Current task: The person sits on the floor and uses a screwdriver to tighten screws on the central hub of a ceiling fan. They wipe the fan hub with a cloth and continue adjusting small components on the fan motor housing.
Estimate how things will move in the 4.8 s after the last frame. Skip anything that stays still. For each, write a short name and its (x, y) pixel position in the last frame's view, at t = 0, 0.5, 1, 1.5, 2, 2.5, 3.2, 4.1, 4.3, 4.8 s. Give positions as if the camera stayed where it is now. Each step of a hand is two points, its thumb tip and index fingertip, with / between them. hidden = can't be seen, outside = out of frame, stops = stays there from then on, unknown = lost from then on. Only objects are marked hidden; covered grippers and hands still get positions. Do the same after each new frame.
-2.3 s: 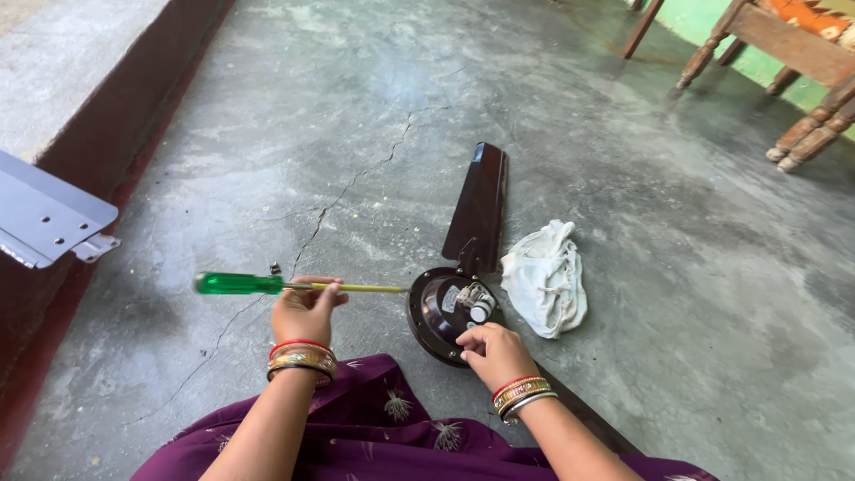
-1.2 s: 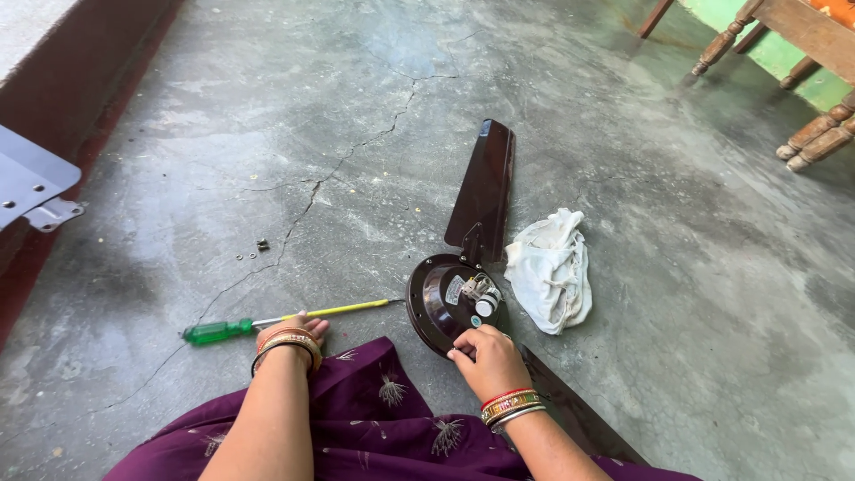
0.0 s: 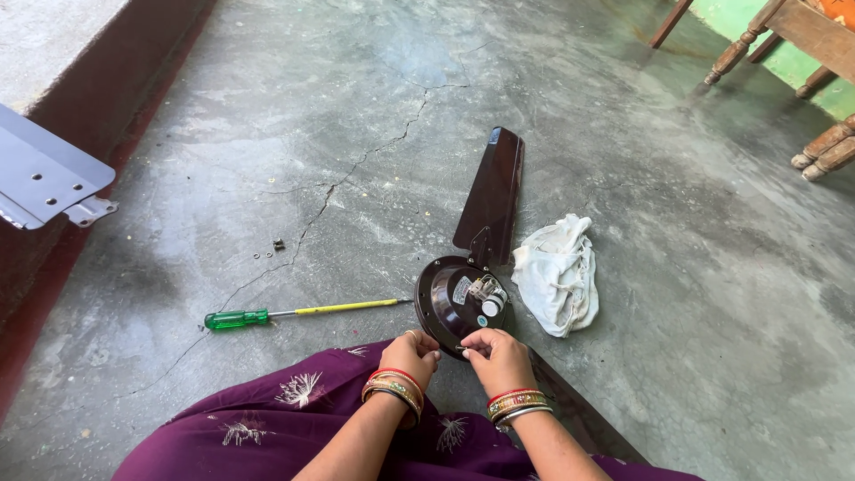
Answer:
small metal screw: (461, 349) (446, 346) (448, 339) (461, 341) (459, 346) (450, 335) (459, 348) (475, 352) (471, 336) (470, 314)
left hand: (434, 354)/(434, 348) (429, 348)/(432, 345) (424, 345)/(425, 344) (406, 362)/(411, 355) (412, 361)/(410, 355) (419, 330)/(422, 326) (450, 339)/(452, 338) (463, 353)/(461, 344) (463, 337)/(459, 330) (464, 315)/(462, 312)
right hand: (466, 352)/(467, 345) (455, 351)/(456, 345) (455, 349)/(455, 339) (467, 349)/(466, 340) (464, 352)/(463, 344) (457, 345)/(456, 335) (466, 361)/(465, 349) (485, 361)/(484, 351) (485, 344)/(481, 337) (480, 320)/(479, 317)

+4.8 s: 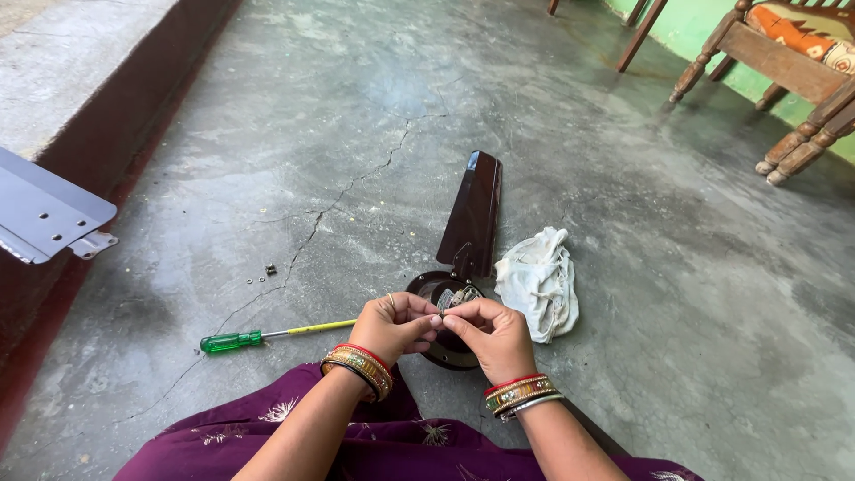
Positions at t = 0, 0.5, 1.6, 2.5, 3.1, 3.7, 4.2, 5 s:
white cloth rag: (538, 282) (538, 282) (519, 323) (511, 330) (507, 329) (494, 329) (499, 327) (499, 351)
small metal screw: (441, 315) (437, 317) (419, 353) (420, 353) (419, 352) (418, 353) (419, 354) (485, 374)
left hand: (436, 317)/(435, 314) (424, 318)/(425, 314) (412, 353)/(403, 352) (412, 348)/(402, 349) (411, 346)/(403, 347) (409, 347)/(401, 348) (412, 348)/(407, 350) (476, 378)/(475, 368)
right hand: (450, 319)/(449, 317) (454, 307)/(449, 312) (457, 341)/(465, 338) (439, 364)/(439, 357) (445, 367)/(441, 357) (426, 351)/(417, 330) (469, 365)/(474, 360) (498, 377)/(491, 361)

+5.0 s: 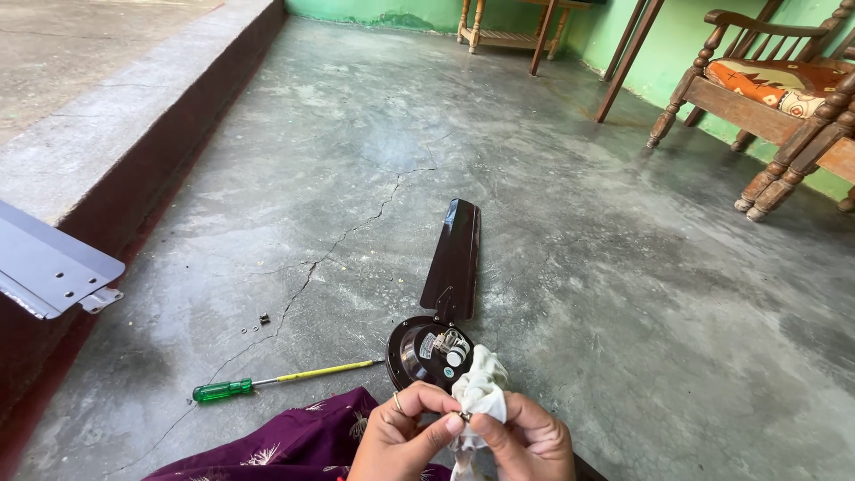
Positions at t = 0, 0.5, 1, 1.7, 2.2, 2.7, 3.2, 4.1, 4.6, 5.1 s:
white cloth rag: (481, 394) (492, 415) (495, 421) (481, 421) (464, 395) (458, 396) (482, 399) (449, 403) (452, 411) (441, 423)
small metal screw: (464, 417) (468, 421) (473, 433) (453, 432) (430, 399) (443, 412) (442, 413) (430, 369) (424, 348) (436, 363)
left hand: (455, 421)/(454, 412) (457, 425)/(462, 415) (466, 440)/(464, 427) (453, 435)/(450, 415) (421, 405)/(426, 385) (437, 424)/(436, 395) (429, 418)/(429, 401) (427, 395)/(428, 377) (415, 352)/(418, 343) (437, 372)/(438, 362)
right hand: (478, 421)/(472, 404) (485, 439)/(491, 422) (485, 449)/(476, 426) (484, 448)/(464, 427) (461, 411)/(455, 399) (454, 413)/(460, 391) (503, 396)/(501, 378) (454, 403)/(454, 389) (499, 353)/(490, 339) (455, 380)/(459, 368)

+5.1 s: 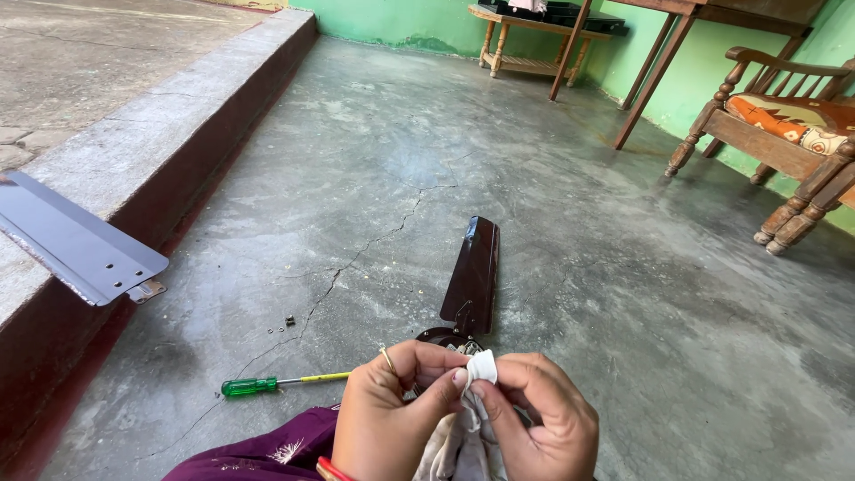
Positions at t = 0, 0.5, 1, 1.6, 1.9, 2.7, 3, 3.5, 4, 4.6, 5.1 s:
white cloth rag: (465, 421) (479, 408) (469, 419) (472, 411) (469, 396) (474, 407) (488, 419) (473, 431) (457, 448) (453, 429) (447, 426)
small metal screw: (461, 364) (473, 379) (460, 379) (451, 382) (453, 386) (465, 389) (477, 391) (472, 375) (460, 370) (448, 365) (444, 385)
left hand: (462, 373)/(463, 364) (460, 384)/(464, 366) (449, 379)/(459, 367) (438, 380)/(451, 371) (441, 385)/(461, 376) (453, 387)/(457, 381) (473, 408)/(470, 373) (465, 382)/(466, 366) (452, 379)/(457, 378) (432, 368)/(442, 363) (443, 388)/(446, 369)
right hand: (479, 382)/(483, 371) (504, 368)/(489, 359) (485, 396)/(479, 378) (470, 402)/(476, 395) (467, 398)/(472, 373) (470, 407)/(480, 390) (495, 400)/(490, 390) (490, 386)/(485, 380) (463, 393)/(464, 369) (468, 383)/(476, 373) (451, 401)/(459, 376)

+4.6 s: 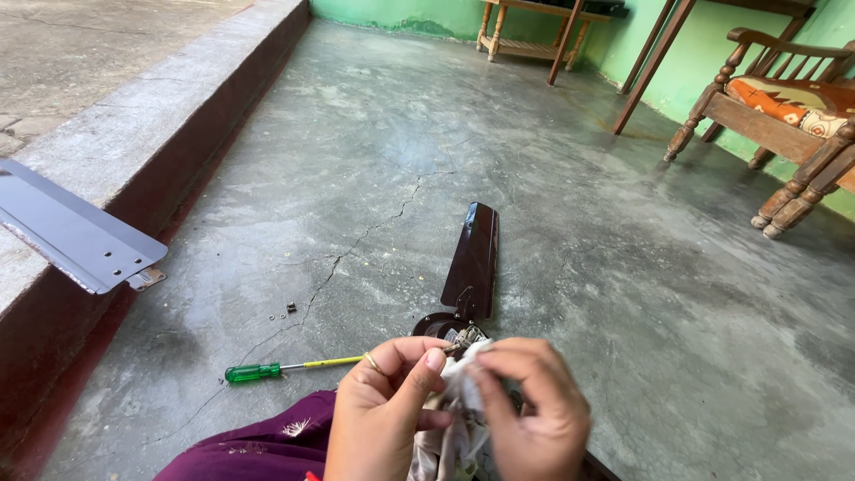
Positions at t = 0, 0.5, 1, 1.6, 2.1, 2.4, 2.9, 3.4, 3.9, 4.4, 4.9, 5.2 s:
white cloth rag: (458, 414) (452, 411) (458, 417) (447, 423) (443, 411) (439, 399) (459, 399) (437, 411) (461, 412) (577, 361) (683, 366) (529, 373)
small metal screw: (452, 350) (449, 371) (453, 380) (439, 377) (426, 367) (404, 346) (448, 305) (464, 222) (410, 260) (395, 303) (434, 313) (446, 341)
left hand: (436, 354)/(445, 349) (447, 374)/(450, 354) (446, 388)/(452, 361) (431, 381)/(428, 363) (413, 380)/(410, 364) (389, 350)/(394, 346) (437, 306)/(439, 304) (450, 226)/(446, 227) (398, 262)/(402, 265) (385, 299)/(387, 305) (426, 312)/(427, 316) (441, 338)/(444, 343)
right hand: (473, 369)/(482, 358) (456, 386)/(464, 362) (465, 392)/(470, 378) (455, 389)/(456, 371) (477, 361)/(461, 351) (495, 351)/(481, 343) (496, 339)/(483, 335) (455, 399)/(420, 405) (498, 369)/(444, 371) (708, 303)/(634, 284) (730, 300)/(676, 291) (565, 329)/(526, 326)

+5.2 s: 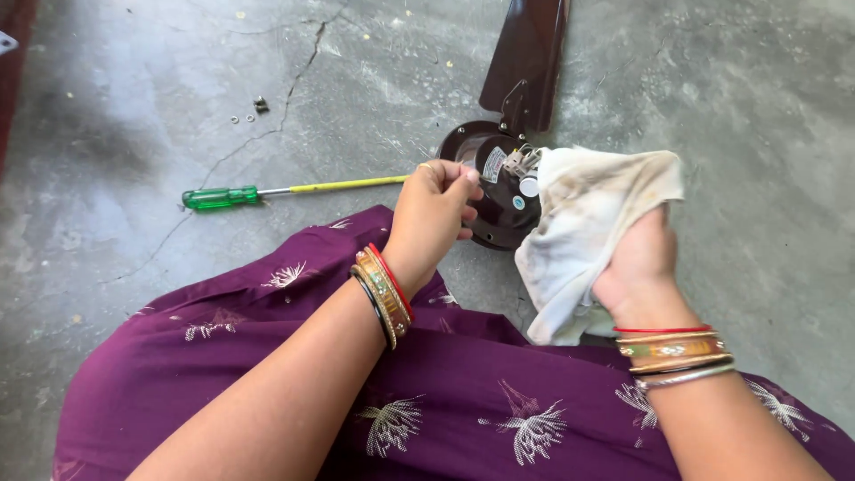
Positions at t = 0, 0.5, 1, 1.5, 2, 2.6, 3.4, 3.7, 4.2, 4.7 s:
white cloth rag: (588, 227) (640, 223) (588, 227) (543, 220) (539, 226) (537, 230) (538, 245) (536, 246) (533, 243) (529, 244)
small metal screw: (482, 176) (473, 186) (484, 193) hidden hidden hidden (506, 211) (505, 214) hidden hidden
left hand: (476, 172)/(478, 179) (465, 179)/(468, 189) (477, 187)/(480, 194) (504, 207)/(509, 211) (503, 212)/(504, 219) (502, 207)/(502, 213) (500, 215)/(500, 210) (500, 215)/(504, 209) (500, 217)/(503, 206) (495, 215)/(502, 203)
right hand: (666, 173)/(598, 163) (765, 169)/(695, 145) (650, 171)/(610, 170) (518, 216)/(517, 204) (520, 222)/(515, 208) (519, 217)/(515, 204) (531, 214)/(520, 206) (527, 218)/(517, 209) (522, 214)/(516, 207) (519, 216)/(512, 208)

